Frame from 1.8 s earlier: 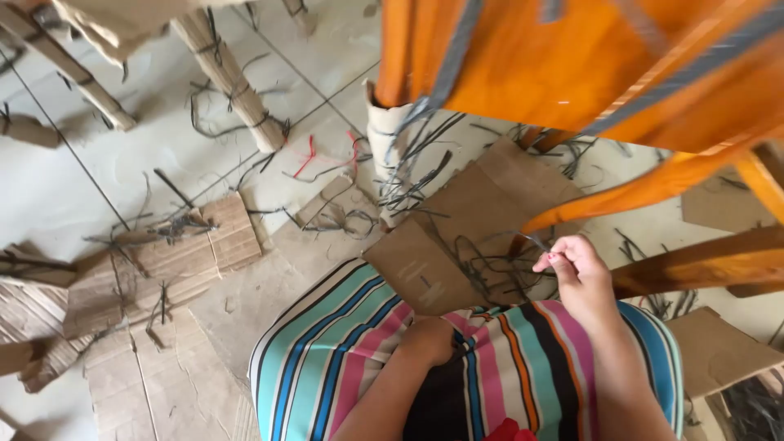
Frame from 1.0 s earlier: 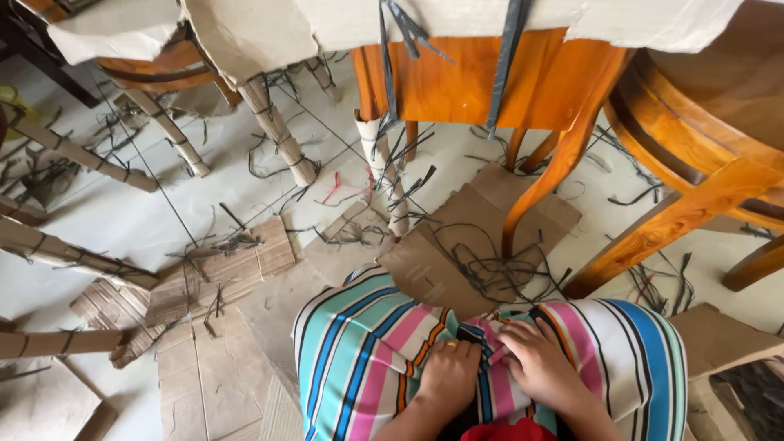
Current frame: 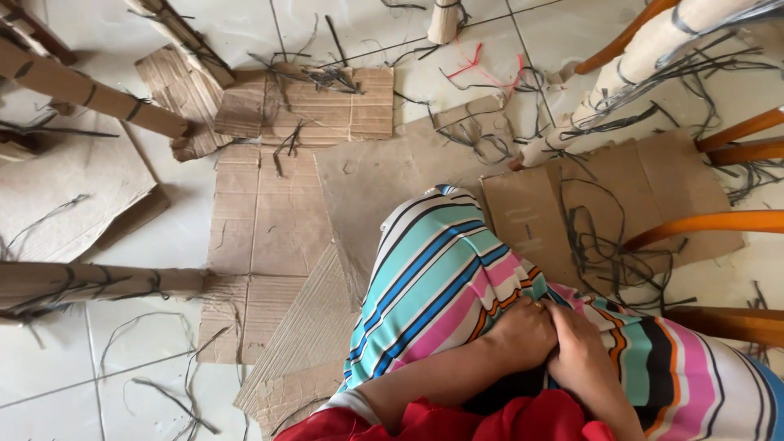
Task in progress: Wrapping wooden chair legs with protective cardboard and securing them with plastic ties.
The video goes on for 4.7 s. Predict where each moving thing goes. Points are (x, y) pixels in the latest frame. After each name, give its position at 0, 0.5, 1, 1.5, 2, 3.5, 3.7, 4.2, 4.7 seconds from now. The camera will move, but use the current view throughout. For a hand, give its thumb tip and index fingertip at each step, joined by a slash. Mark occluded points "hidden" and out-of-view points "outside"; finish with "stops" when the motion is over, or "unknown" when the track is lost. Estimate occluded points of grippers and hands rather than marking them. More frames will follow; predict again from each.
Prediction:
wide curled cardboard sheet: hidden hidden outside outside outside outside outside outside (762, 353)
left hand: (555, 339)/(555, 324) (545, 337)/(545, 323) (554, 324)/(564, 317) (617, 338)/(636, 347) outside outside outside outside (687, 308)/(694, 298)
right hand: (560, 344)/(544, 300) (564, 351)/(554, 312) (633, 373)/(622, 355) outside outside outside outside outside (755, 351)/(765, 343)

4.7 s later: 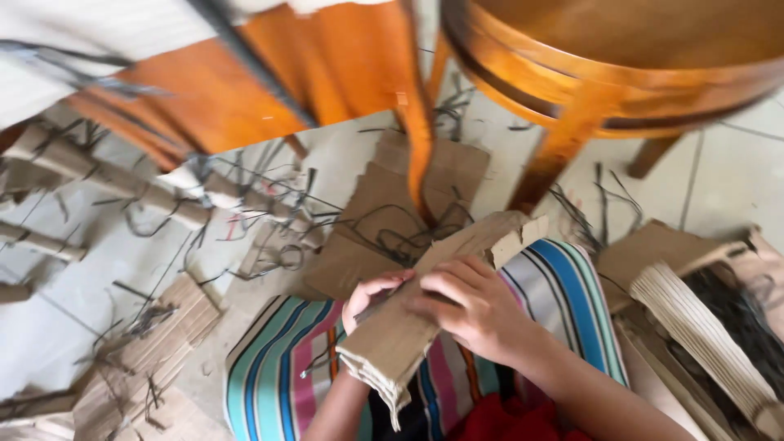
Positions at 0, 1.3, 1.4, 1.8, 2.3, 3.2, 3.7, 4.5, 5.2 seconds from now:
wide curled cardboard sheet: (435, 294) (447, 211) (470, 201) (432, 177) (393, 182) (395, 221) (388, 223) (413, 253) (424, 204)
left hand: (376, 310)/(396, 286) (366, 253)/(376, 244) (344, 253)/(333, 239) (282, 212)/(233, 218) (259, 199)/(237, 188) (258, 239)/(197, 234) (383, 256)/(381, 250) (420, 281)/(385, 237) (433, 284)/(439, 273)
right hand: (424, 301)/(410, 300) (449, 205)/(459, 203) (470, 195)/(487, 188) (450, 165)/(459, 135) (397, 166)/(421, 130) (416, 216)/(434, 186) (376, 229)/(396, 224) (440, 245)/(449, 262) (440, 232)/(462, 208)

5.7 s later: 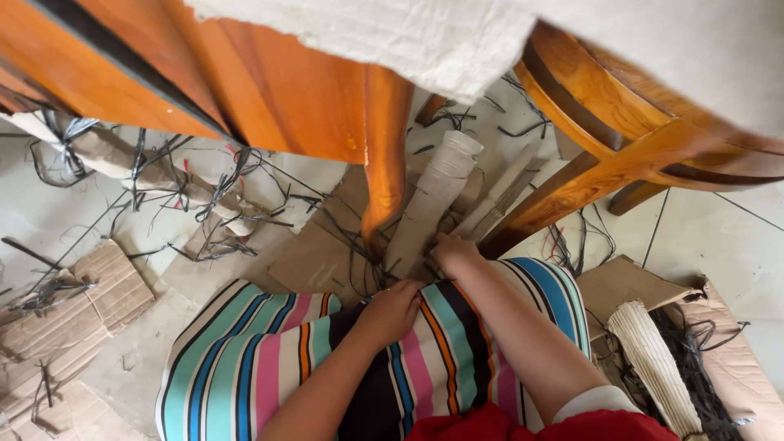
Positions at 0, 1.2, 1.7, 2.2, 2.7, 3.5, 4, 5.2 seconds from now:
creased cardboard strip: (492, 198) (125, 390) (128, 272) (151, 246) (112, 272) (96, 263) outside (200, 240)
black plastic tie: hidden hidden hidden (372, 262) (370, 270) (354, 278) (414, 234) (454, 201)
left hand: (419, 297)/(424, 284) (366, 264)/(373, 279) (300, 240)/(275, 240) (293, 237)/(268, 231) (299, 244)/(278, 236) (272, 233)/(249, 233) (311, 258)/(292, 251) (376, 211)/(361, 192)
right hand: (433, 251)/(434, 244) (352, 312)/(346, 248) (345, 250)/(339, 238) (365, 280)/(377, 284) (380, 272)/(381, 268) (351, 279)/(351, 288) (416, 247)/(422, 246) (435, 207)/(450, 168)

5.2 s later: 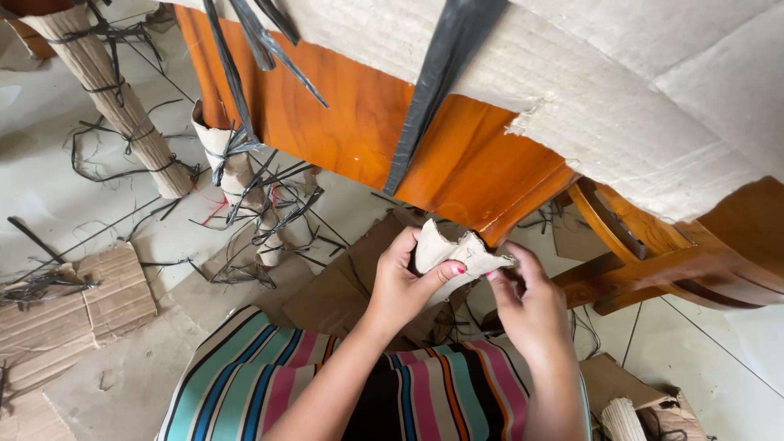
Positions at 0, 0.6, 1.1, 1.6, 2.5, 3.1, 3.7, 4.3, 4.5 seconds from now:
black plastic tie: (510, 272) (510, 261) (523, 249) (540, 248) (510, 246) (461, 231) (450, 251) (462, 264) (464, 277)
left hand: (459, 267)/(442, 248) (461, 266)/(438, 245) (463, 268)/(402, 235) (462, 265)/(460, 238) (459, 254)/(465, 228) (448, 245)/(454, 237) (456, 251)/(464, 232) stops
right hand: (494, 274)/(506, 243) (478, 278)/(484, 276) (491, 268)/(508, 250) (515, 254)/(523, 251) (509, 254)/(485, 237) (496, 237)/(485, 230) (495, 269)/(514, 266) (471, 288)/(459, 280) (473, 314)/(465, 307)

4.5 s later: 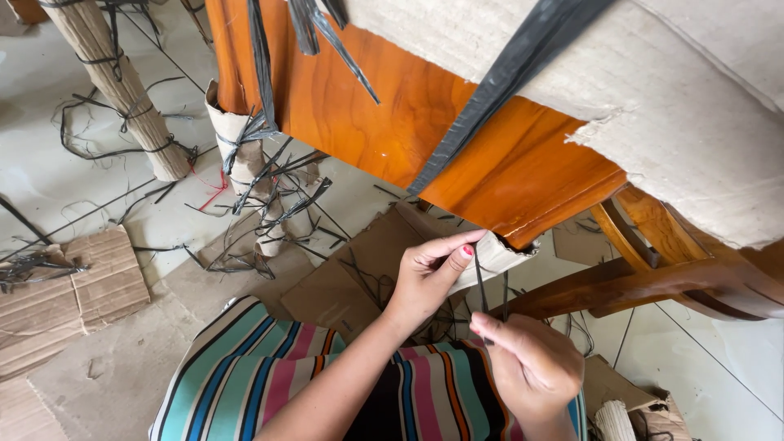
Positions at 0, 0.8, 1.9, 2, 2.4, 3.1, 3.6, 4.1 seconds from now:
creased cardboard strip: (488, 262) (503, 255) stops
black plastic tie: (480, 282) (491, 298) (481, 288) (483, 287) (489, 264) (492, 273) (493, 275) (478, 275)
left hand: (471, 251)/(482, 234) (478, 279)/(480, 269) (493, 294)/(510, 280) (492, 291)/(508, 280) (492, 295)/(485, 257) (488, 279)/(491, 274) (481, 315)/(469, 304) (383, 230)/(396, 263)
right hand: (488, 319)/(483, 314) (501, 385)/(498, 358) (499, 293)/(509, 288) (504, 290)/(509, 287) (511, 284)/(509, 276) (509, 287)/(497, 282) (506, 280)/(495, 278) (504, 277)/(506, 272)

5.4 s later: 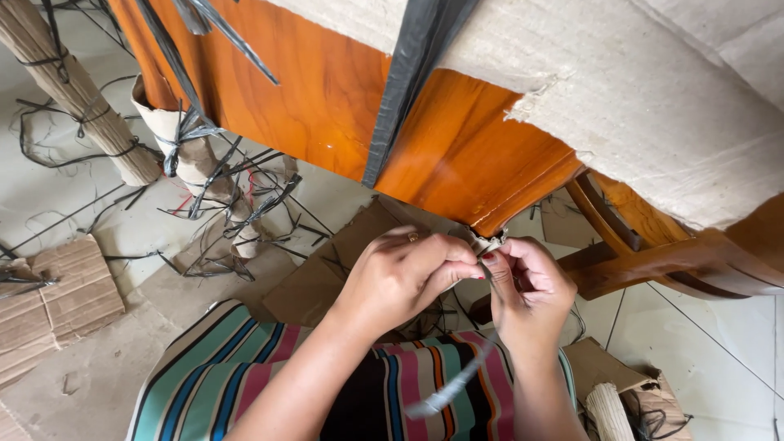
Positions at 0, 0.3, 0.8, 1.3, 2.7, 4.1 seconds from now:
black plastic tie: (483, 267) (480, 263) (472, 265) (475, 253) (466, 258) (468, 268)
left hand: (480, 262)/(475, 261) (469, 251)/(455, 263) (449, 244)/(455, 252) (452, 241)/(458, 255) (454, 261)/(463, 255) (450, 273)/(448, 229)
right hand: (490, 247)/(490, 255) (481, 248)/(480, 254) (475, 289)/(465, 277) (510, 244)/(506, 249) (472, 269)/(482, 254) (474, 280)/(472, 262)

